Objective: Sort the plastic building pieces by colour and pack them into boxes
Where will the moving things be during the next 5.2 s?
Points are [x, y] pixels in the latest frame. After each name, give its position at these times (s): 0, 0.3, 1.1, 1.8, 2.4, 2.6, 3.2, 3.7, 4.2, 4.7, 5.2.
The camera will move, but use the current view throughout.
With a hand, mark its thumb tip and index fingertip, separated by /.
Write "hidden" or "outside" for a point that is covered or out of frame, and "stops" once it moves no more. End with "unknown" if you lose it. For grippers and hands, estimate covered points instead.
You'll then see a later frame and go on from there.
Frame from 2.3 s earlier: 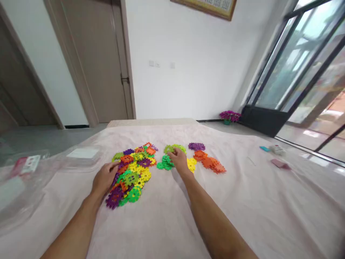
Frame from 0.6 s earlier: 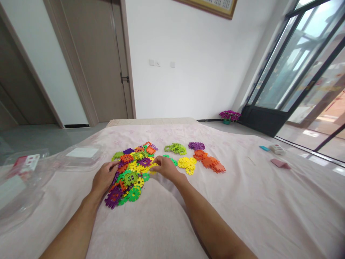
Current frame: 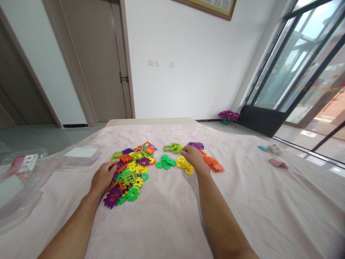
lime green square piece: [129, 178] [129, 178] [153, 155] [164, 150] stops
yellow plastic gear: [138, 183] [138, 183] [138, 183] [138, 183] [141, 180] [151, 168] [182, 163] [182, 163] [182, 163] hidden hidden
green plastic gear: [144, 177] [144, 177] [144, 177] [144, 177] [144, 177] [144, 177] [144, 177] [144, 177] [146, 175] [164, 156] [167, 163]
right hand: [182, 152]/[182, 152] [146, 172]/[145, 167] [159, 155]/[157, 161] [144, 177]/[145, 173] [142, 183]/[145, 175] [153, 166]/[154, 166] [185, 156]/[184, 156] [149, 175]/[148, 172] [146, 182]/[147, 173] [164, 158]/[162, 155] [143, 180]/[145, 177]

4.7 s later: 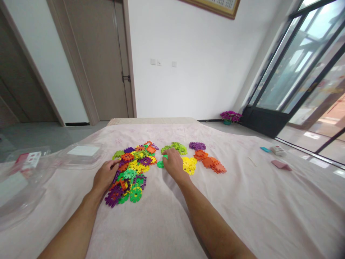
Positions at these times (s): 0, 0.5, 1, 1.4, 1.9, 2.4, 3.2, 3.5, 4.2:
green plastic gear: [165, 156] [168, 163] [168, 163] [168, 163] [168, 163] [168, 163] hidden hidden hidden
purple toothed ring: [141, 181] [141, 180] [153, 161] [182, 149] [189, 145] stops
small green plastic gear: hidden hidden [145, 173] [145, 173] [145, 173] [145, 174] [149, 165] [166, 158] [166, 158]
right hand: [166, 158]/[163, 155] [144, 179]/[147, 177] [157, 159]/[156, 156] [184, 150]/[185, 149] [176, 150]/[176, 147] [144, 182]/[143, 176] [153, 163]/[153, 166] [171, 153]/[169, 154] [136, 198]/[144, 186]

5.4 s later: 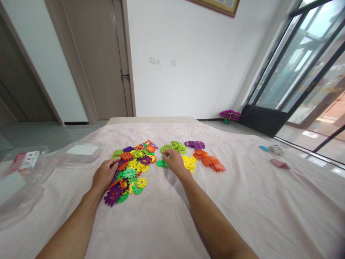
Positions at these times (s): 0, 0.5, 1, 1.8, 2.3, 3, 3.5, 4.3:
yellow plastic gear: [141, 183] [142, 182] [165, 164] [183, 162] [183, 162] hidden hidden hidden
green plastic gear: [137, 189] [137, 189] [137, 189] [137, 189] [140, 182] [166, 159] stops
yellow plastic gear: hidden hidden [133, 186] [133, 186] [133, 186] [133, 186] [134, 184] [140, 176]
right hand: [165, 157]/[163, 155] [140, 189]/[143, 178] [167, 161]/[164, 162] [145, 178]/[147, 174] [140, 185]/[145, 180] [167, 157]/[164, 156] [130, 190]/[137, 182] [140, 179]/[139, 175]

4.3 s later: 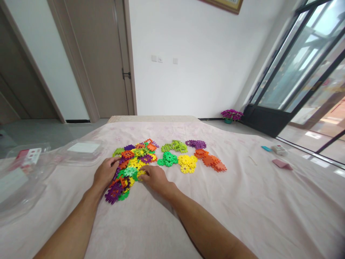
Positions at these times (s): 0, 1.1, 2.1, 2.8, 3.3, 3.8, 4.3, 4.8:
yellow plastic gear: [141, 175] [185, 165] [185, 165] hidden hidden hidden hidden hidden
green plastic gear: hidden [141, 174] [150, 171] [156, 167] [166, 159] stops
left hand: [118, 161]/[120, 158] [139, 173]/[128, 162] [121, 185]/[125, 175] [121, 185]/[126, 172] stops
right hand: [141, 177]/[140, 173] [173, 150]/[170, 150] [153, 174]/[154, 173] [160, 167]/[158, 165] [161, 170]/[155, 165] [160, 172]/[153, 169] [160, 172]/[154, 170] [160, 172]/[153, 172]

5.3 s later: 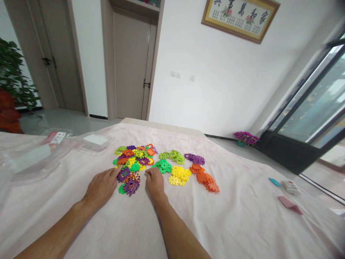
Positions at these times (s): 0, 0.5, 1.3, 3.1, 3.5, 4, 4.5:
green plastic gear: [135, 167] [135, 167] [135, 167] [159, 162] [161, 165] stops
orange plastic frame piece: [134, 177] [134, 177] [134, 177] [134, 177] [133, 179] [135, 177] [180, 160]
left hand: [114, 178]/[122, 167] [114, 178]/[121, 167] [114, 178]/[123, 168] [110, 171]/[115, 161] [118, 171]/[123, 166] stops
right hand: [150, 175]/[145, 173] [150, 175]/[145, 173] [148, 171]/[145, 168] [158, 161]/[159, 160] [137, 171]/[139, 174] [140, 172]/[139, 169] [185, 160]/[185, 158]

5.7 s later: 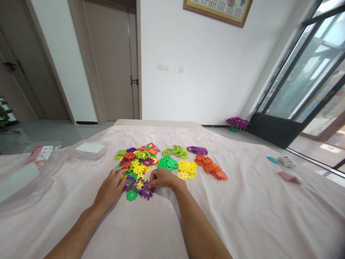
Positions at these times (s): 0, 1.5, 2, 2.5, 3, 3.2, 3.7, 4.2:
purple square piece: [147, 190] [199, 151] stops
purple toothed ring: [140, 185] [140, 185] [140, 185] [152, 169] [190, 150] stops
yellow plastic gear: [140, 185] [140, 185] [140, 185] [140, 185] [140, 185] [140, 185] [140, 179] [155, 166]
right hand: [149, 189]/[152, 187] [189, 159]/[186, 159] [156, 168]/[157, 168] [155, 170]/[158, 169] [192, 152]/[193, 150] [180, 155]/[177, 152] [140, 184]/[147, 180] [157, 166]/[156, 168]

